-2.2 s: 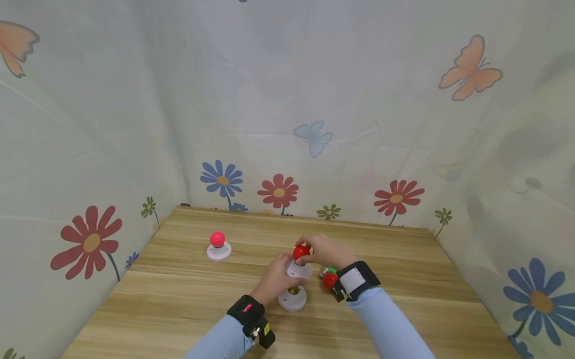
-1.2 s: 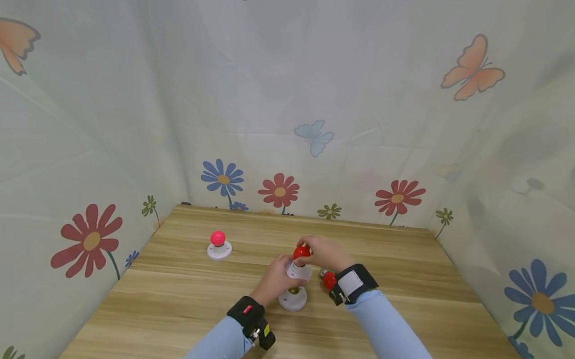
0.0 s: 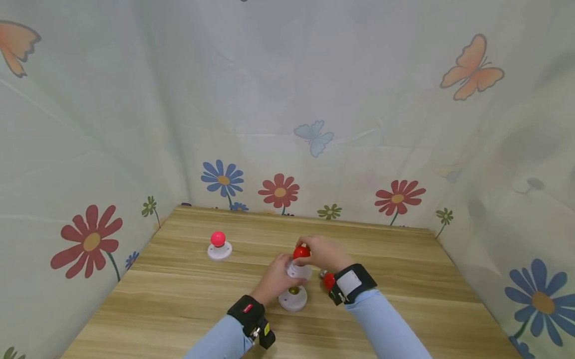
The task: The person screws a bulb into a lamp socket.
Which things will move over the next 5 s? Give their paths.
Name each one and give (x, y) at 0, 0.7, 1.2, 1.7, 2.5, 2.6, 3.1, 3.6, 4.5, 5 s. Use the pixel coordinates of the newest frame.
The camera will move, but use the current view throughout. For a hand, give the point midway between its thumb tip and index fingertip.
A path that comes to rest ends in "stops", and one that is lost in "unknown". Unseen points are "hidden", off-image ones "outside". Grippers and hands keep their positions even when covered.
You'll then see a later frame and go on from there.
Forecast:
red light bulb: (302, 253) (300, 255) (301, 255) (299, 255) (297, 253) (297, 252) (297, 252) (295, 253) (274, 235) (245, 235)
white lamp socket: (299, 270) (297, 270) (299, 272) (298, 271) (293, 269) (292, 269) (293, 269) (294, 268) (274, 249) (246, 247)
left hand: (307, 265) (307, 265) (308, 265) (306, 264) (305, 264) (306, 264) (306, 265) (302, 262) (282, 243) (253, 242)
right hand: (301, 254) (300, 254) (301, 254) (298, 254) (297, 251) (297, 250) (298, 250) (325, 234) (352, 274) (356, 280)

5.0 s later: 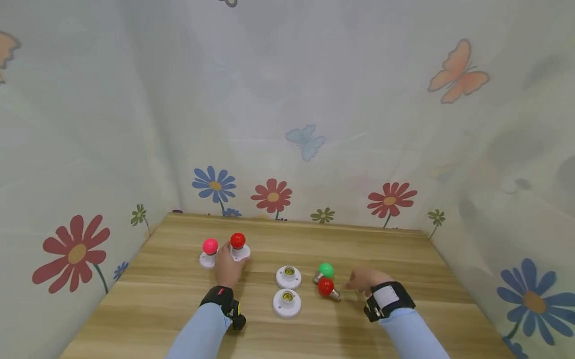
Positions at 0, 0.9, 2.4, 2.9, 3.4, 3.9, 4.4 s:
white lamp socket: (287, 302) (287, 302) (287, 302) (289, 302) (288, 301) (292, 256) (292, 241)
left hand: (246, 248) (251, 255) (279, 275) (291, 297) (292, 299) (298, 257) (299, 240)

